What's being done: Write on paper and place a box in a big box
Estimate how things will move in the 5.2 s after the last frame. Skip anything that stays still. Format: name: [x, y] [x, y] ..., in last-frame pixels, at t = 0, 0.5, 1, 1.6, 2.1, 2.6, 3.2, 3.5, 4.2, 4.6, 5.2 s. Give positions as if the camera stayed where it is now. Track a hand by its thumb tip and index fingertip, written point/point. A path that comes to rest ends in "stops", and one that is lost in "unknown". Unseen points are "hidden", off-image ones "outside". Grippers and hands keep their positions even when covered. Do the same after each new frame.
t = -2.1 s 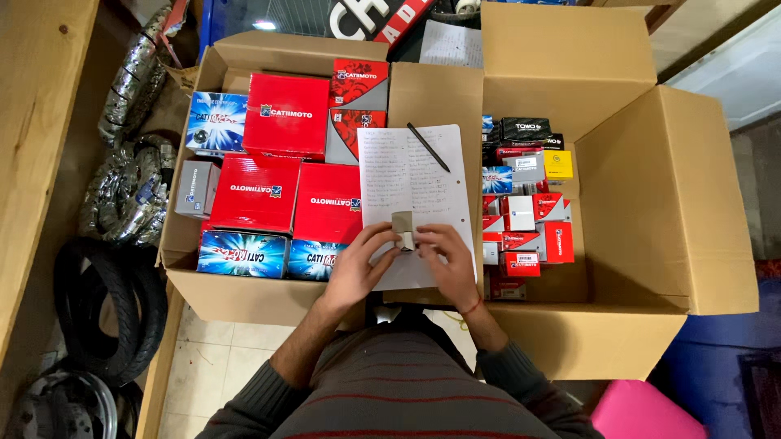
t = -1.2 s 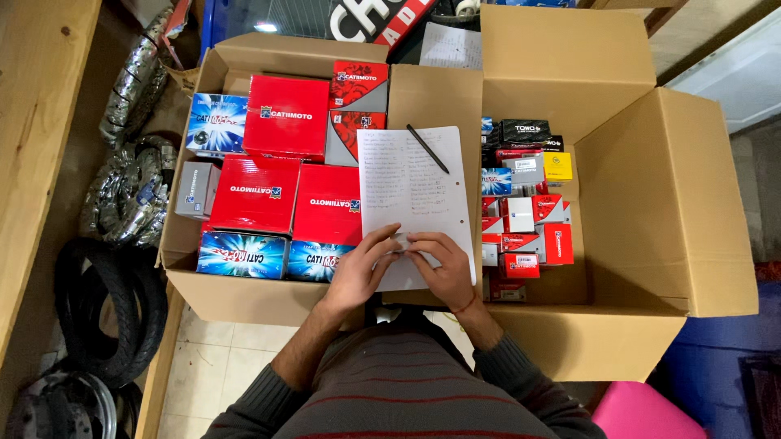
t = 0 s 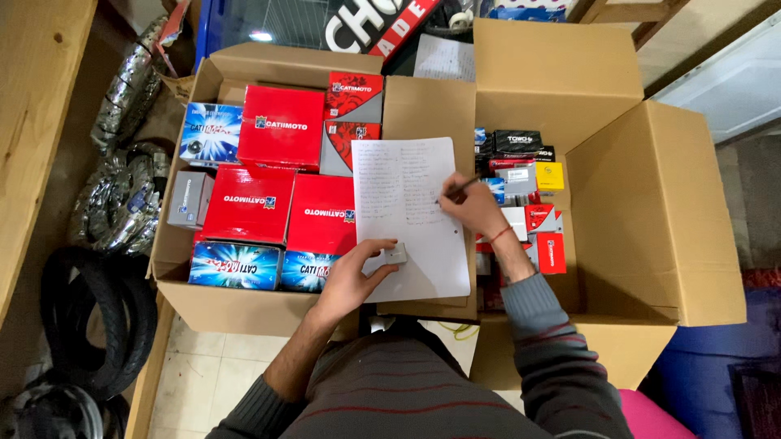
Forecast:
black pen: [460, 188] [459, 187] [439, 182] [421, 188] stops
small gray parts box: [395, 254] [395, 251] [393, 250] [394, 248] [445, 269] [526, 231] [512, 218] stops
left hand: [393, 269]/[393, 244] [394, 267]/[393, 245] [391, 266]/[391, 239] [396, 261]/[390, 235] [438, 276]/[446, 251] [427, 266]/[431, 238] [426, 268]/[430, 238] [425, 268]/[429, 238] [426, 268]/[432, 238] [427, 268]/[431, 238] [320, 263]/[327, 251]
right hand: [439, 200]/[441, 195] [437, 201]/[436, 197] [430, 185]/[436, 192] [434, 246]/[432, 234] [448, 292]/[455, 265] [513, 246]/[529, 240] [501, 231]/[515, 229] [502, 228]/[520, 227] [523, 199]/[546, 200] [463, 285]/[461, 279] [426, 301]/[427, 295]

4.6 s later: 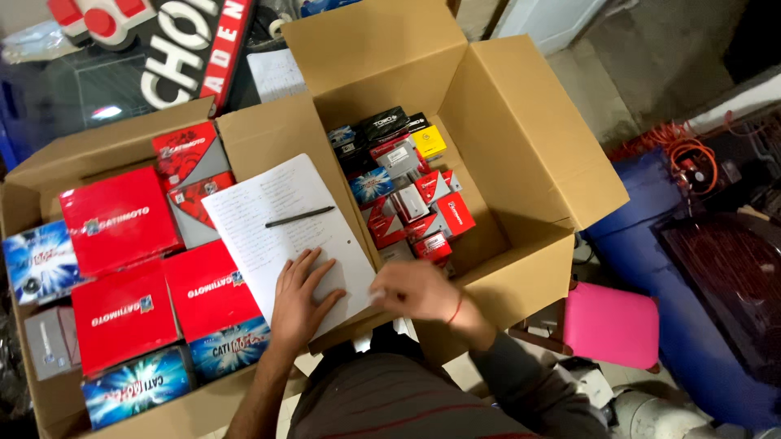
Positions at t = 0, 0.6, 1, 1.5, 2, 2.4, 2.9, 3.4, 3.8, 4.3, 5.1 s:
left hand: [342, 291]/[333, 261] [228, 344]/[228, 329] outside outside outside outside outside outside outside outside outside
right hand: [373, 298]/[369, 293] [352, 325]/[351, 319] [316, 345]/[316, 346] outside outside outside outside outside outside outside outside

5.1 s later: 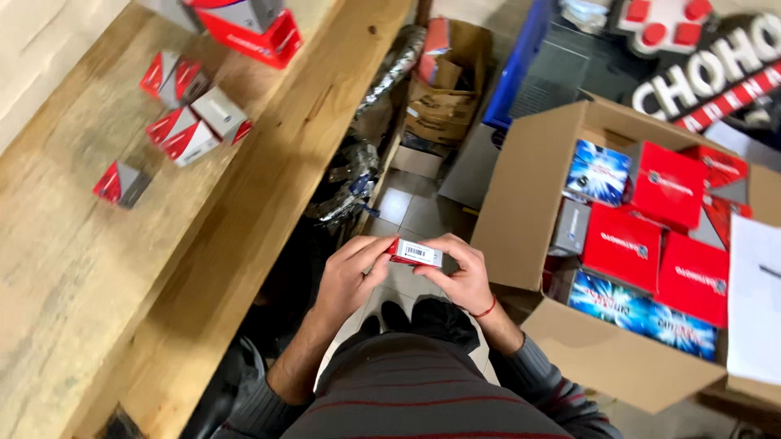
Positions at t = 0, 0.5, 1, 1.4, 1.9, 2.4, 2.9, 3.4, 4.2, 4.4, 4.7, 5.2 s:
small red and gray parts box: [416, 254] [447, 294] [511, 355] [589, 416] outside outside outside outside outside outside outside outside
left hand: [387, 254]/[395, 237] [421, 283]/[437, 268] [492, 317]/[506, 324] [574, 370]/[590, 379] outside outside outside outside outside outside outside outside
right hand: [413, 270]/[420, 248] [434, 304]/[451, 284] [493, 358]/[517, 343] [570, 418]/[596, 407] outside outside outside outside outside outside outside outside

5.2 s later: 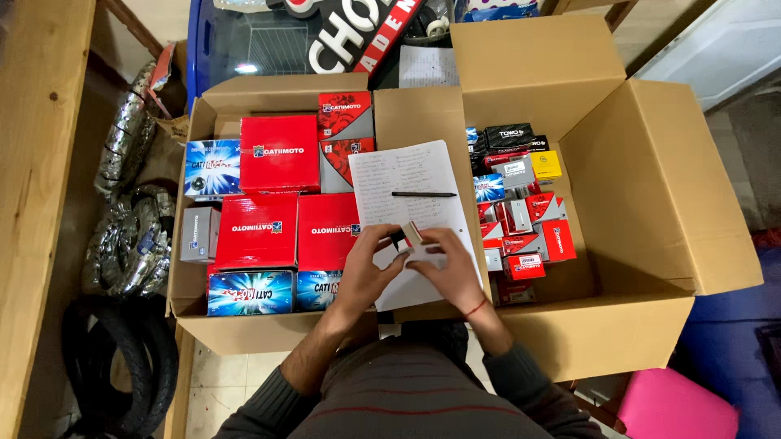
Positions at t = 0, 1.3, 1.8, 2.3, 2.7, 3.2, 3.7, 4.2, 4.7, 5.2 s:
small red and gray parts box: [408, 239] [409, 252] [409, 248] [408, 250] [408, 246] [409, 244] [415, 246] [411, 246] [408, 250] [409, 260]
left hand: [407, 256]/[400, 224] [403, 252]/[401, 228] [401, 240]/[401, 232] [395, 232]/[402, 237] [411, 252]/[398, 231] [408, 246]/[399, 218] [404, 243]/[406, 223] [418, 265]/[408, 232] [405, 265]/[401, 242] [407, 275]/[403, 252]
right hand: [408, 263]/[420, 236] [412, 262]/[408, 241] [410, 267]/[414, 225] [411, 268]/[412, 226] [412, 268]/[414, 230] [414, 267]/[424, 221] [420, 259]/[418, 232] [417, 258]/[416, 238] [424, 257]/[425, 233] [453, 239]/[448, 228]

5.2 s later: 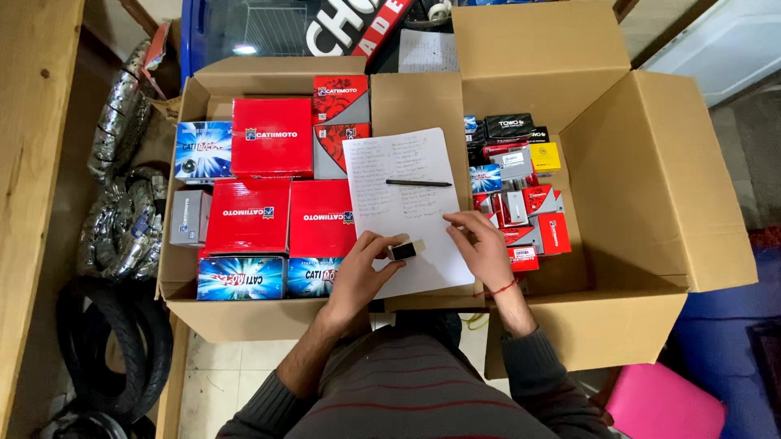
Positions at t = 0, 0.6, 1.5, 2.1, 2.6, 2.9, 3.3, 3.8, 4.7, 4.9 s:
small red and gray parts box: [404, 250] [404, 246] [403, 242] [395, 235] [399, 248] stops
left hand: [402, 265]/[399, 242] [401, 263]/[393, 236] [390, 243]/[390, 219] [387, 246]/[381, 224] [397, 259]/[383, 242] [392, 261]/[380, 253] [395, 261]/[396, 252] stops
right hand: [450, 230]/[444, 218] [430, 245]/[425, 239] [414, 263]/[418, 238] [410, 263]/[415, 240] [411, 260]/[405, 249] [411, 257]/[403, 249] [415, 257]/[406, 249] [405, 247]/[403, 241] [411, 253]/[407, 248] [411, 253]/[406, 249]

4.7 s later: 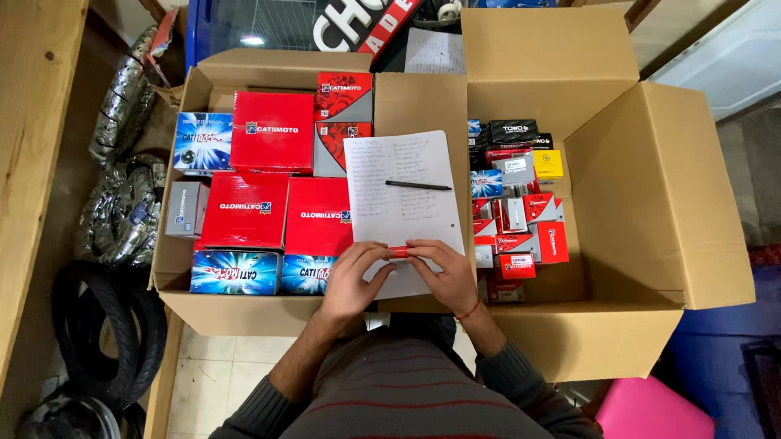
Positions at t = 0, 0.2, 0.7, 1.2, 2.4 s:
black pen: [419, 185] [419, 185] [419, 185] [419, 185] [460, 162]
left hand: [394, 265]/[394, 253] [390, 261]/[393, 255] [392, 266]/[392, 264] [397, 272]/[393, 238] [399, 282]/[386, 229]
right hand: [408, 257]/[404, 251] [408, 257]/[403, 252] [408, 261]/[405, 257] [437, 221]/[431, 214] [443, 174]/[440, 172]

